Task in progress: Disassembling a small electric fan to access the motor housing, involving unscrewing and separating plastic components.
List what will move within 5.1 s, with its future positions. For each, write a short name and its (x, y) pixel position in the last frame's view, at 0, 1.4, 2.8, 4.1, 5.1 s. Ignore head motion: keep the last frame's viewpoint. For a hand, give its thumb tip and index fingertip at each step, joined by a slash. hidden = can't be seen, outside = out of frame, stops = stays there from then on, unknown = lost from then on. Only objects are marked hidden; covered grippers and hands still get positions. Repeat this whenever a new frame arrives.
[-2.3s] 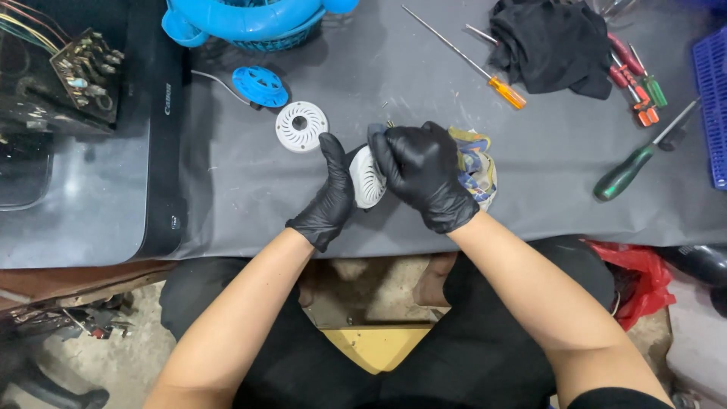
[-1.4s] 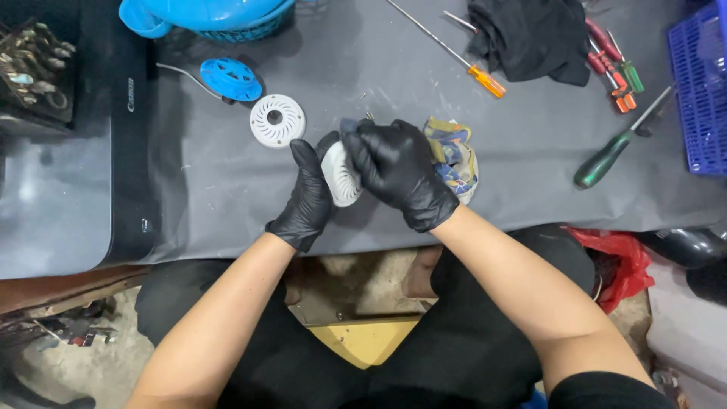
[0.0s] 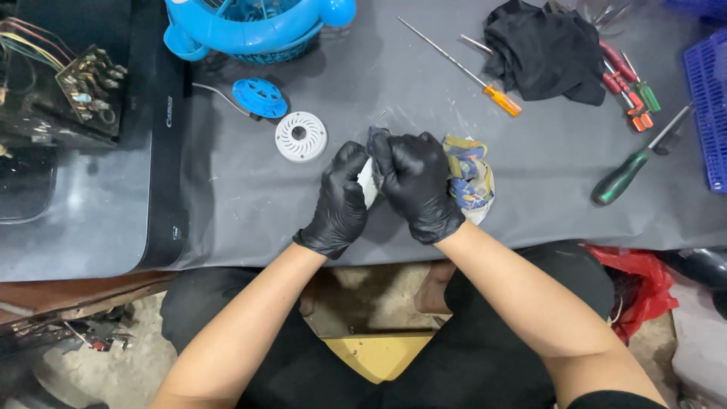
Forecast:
white vented cap with solid center: (367, 182) hidden (371, 179) (335, 154) (378, 181)
gray rag with yellow trim: (467, 175) (461, 184) (460, 182) (570, 134) (415, 182)
left hand: (346, 183)/(384, 168) (367, 157)/(386, 162) (350, 145)/(394, 148) (291, 124)/(343, 106) (368, 146)/(402, 144)
right hand: (376, 143)/(388, 167) (355, 163)/(375, 192) (358, 198)/(376, 216) (719, 91)/(672, 101) (376, 168)/(390, 167)

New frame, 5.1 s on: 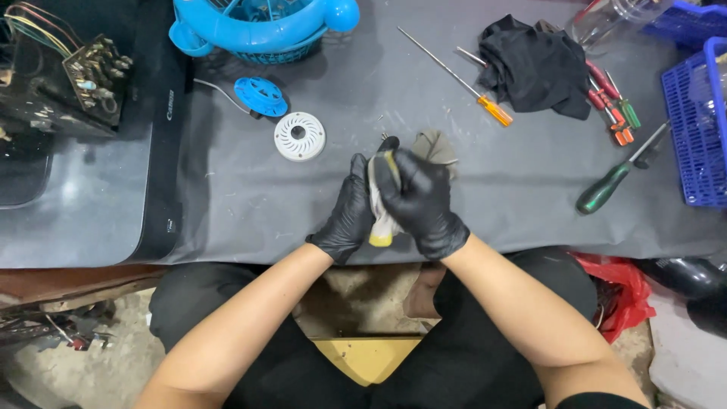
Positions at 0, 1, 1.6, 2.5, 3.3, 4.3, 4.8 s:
white vented cap with solid center: (375, 180) (379, 173) (358, 166) (372, 185) (363, 169) (363, 165) (369, 171)
gray rag with yellow trim: (411, 182) (407, 190) (454, 144) (423, 161) (418, 172) (405, 170) (403, 172)
left hand: (367, 145)/(399, 145) (393, 177)/(384, 162) (316, 128)/(383, 125) (355, 147)/(393, 162) (338, 132)/(366, 136) (350, 137)/(356, 127) (345, 138)/(369, 118)
right hand: (375, 167)/(387, 166) (361, 187)/(382, 205) (493, 98)/(491, 73) (377, 167)/(383, 151) (344, 230)/(358, 217) (408, 145)/(416, 128) (365, 192)/(364, 161)

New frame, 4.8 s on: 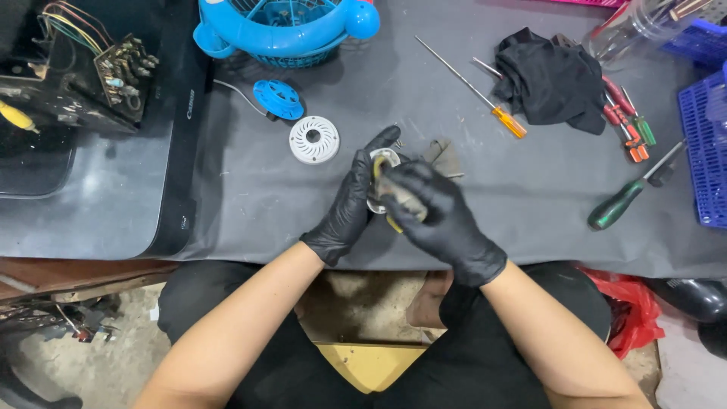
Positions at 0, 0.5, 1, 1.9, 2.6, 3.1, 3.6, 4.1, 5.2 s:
white vented cap with solid center: (383, 178) (389, 188) (396, 168) (296, 136) (302, 166) (257, 208) stops
white vented cover with center hole: (314, 140) (314, 140) (314, 140) (314, 140) (314, 140) (314, 140) (314, 140) (314, 140) (394, 138)
blue motor housing with gray cord: (278, 99) (278, 99) (278, 99) (278, 99) (278, 99) (286, 99) (291, 94) (280, 99) (290, 118)
gray rag with yellow trim: (418, 182) (433, 201) (448, 176) (550, 168) (589, 215) (506, 362) stops
left hand: (362, 145)/(385, 126) (385, 200)/(403, 142) (364, 160)/(388, 136) (270, 138)/(277, 99) (309, 135)/(285, 93) (316, 109)/(269, 69) (320, 97)/(266, 54) (242, 102)/(284, 68) (251, 123)/(331, 87)
right hand: (379, 200)/(380, 170) (384, 202)/(370, 191) (380, 208)/(365, 192) (533, 91)/(527, 101) (429, 136)/(428, 123) (476, 137)/(465, 124) (497, 125)/(484, 115) (367, 149)/(353, 122) (426, 121)/(385, 112)

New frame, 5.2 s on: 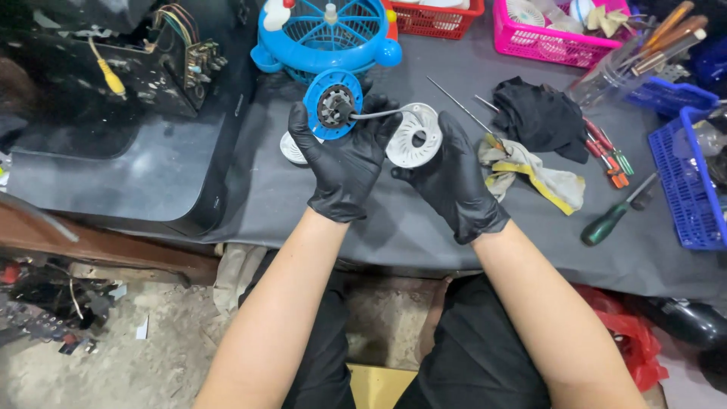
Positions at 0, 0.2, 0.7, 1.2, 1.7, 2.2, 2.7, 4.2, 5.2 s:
white vented cover with center hole: (415, 135) (432, 128) (428, 127) (441, 130) (448, 135) (441, 141) (436, 150) (421, 129) (429, 133)
blue motor housing with gray cord: (334, 105) (346, 109) (383, 112) (409, 129) (424, 137) (424, 145) (420, 155) (426, 135) (436, 136)
left hand: (302, 106)/(367, 87) (306, 114)/(372, 93) (375, 122)/(389, 87) (416, 149)/(400, 103) (439, 164)/(413, 106) (442, 172)/(417, 110) (445, 190)/(424, 112) (435, 161)/(393, 89) (404, 133)/(411, 112)
right hand: (444, 116)/(409, 112) (465, 107)/(426, 110) (455, 116)/(420, 102) (453, 133)/(457, 90) (447, 145)/(453, 93) (442, 160)/(467, 88) (437, 170)/(448, 99) (443, 147)/(439, 119) (444, 152)/(452, 111)

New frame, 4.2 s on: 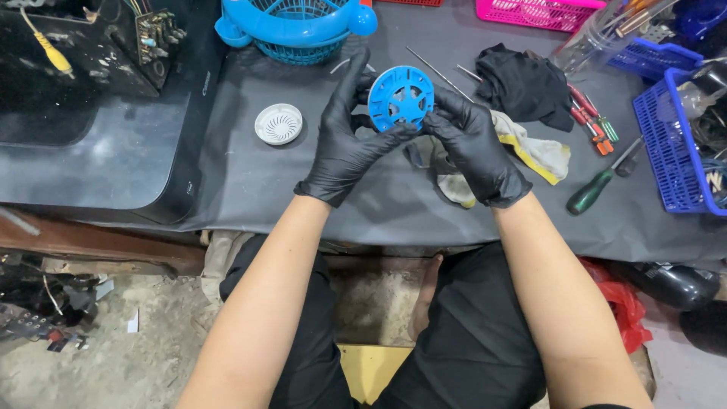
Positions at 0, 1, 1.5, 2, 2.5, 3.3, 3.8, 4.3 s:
white vented cover with center hole: (396, 97) (405, 100) (381, 104) (382, 97) (404, 112) (391, 104) (390, 104) (402, 109)
blue motor housing with gray cord: (401, 101) (411, 102) (406, 102) (401, 100) (424, 112) stops
left hand: (413, 130)/(364, 53) (378, 100)/(385, 78) (374, 97)/(408, 106) (406, 130)/(384, 63) (424, 158)/(400, 74) (375, 98)/(384, 56) (405, 115)/(392, 66) (418, 135)/(399, 74)
right hand: (421, 115)/(416, 86) (422, 119)/(430, 77) (427, 114)/(415, 95) (419, 116)/(419, 89) (422, 121)/(418, 96) (431, 106)/(431, 123) (438, 93)/(431, 111) (430, 100)/(429, 142)

